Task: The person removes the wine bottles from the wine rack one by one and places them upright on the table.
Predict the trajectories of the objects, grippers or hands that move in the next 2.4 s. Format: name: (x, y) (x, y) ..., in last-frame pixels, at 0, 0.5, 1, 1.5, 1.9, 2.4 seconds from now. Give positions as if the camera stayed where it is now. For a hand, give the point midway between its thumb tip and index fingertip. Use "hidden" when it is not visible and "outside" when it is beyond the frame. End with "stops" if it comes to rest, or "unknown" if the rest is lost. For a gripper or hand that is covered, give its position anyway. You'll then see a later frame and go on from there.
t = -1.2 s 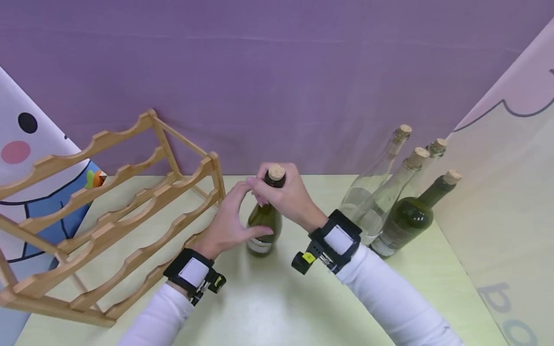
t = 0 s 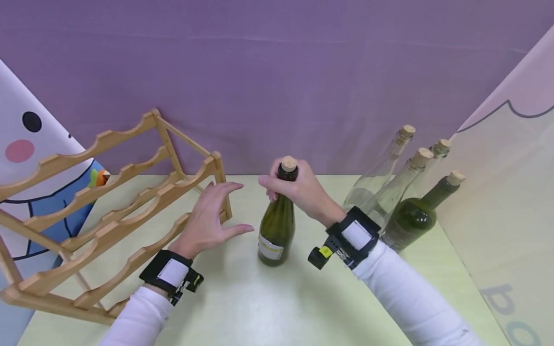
green wine bottle with white label: (279, 219) (278, 219) (281, 220) (296, 210) (310, 204) (325, 197)
left hand: (247, 205) (248, 210) (251, 216) (250, 219) stops
right hand: (265, 185) (264, 188) (268, 185) (286, 176) (302, 169) (322, 160)

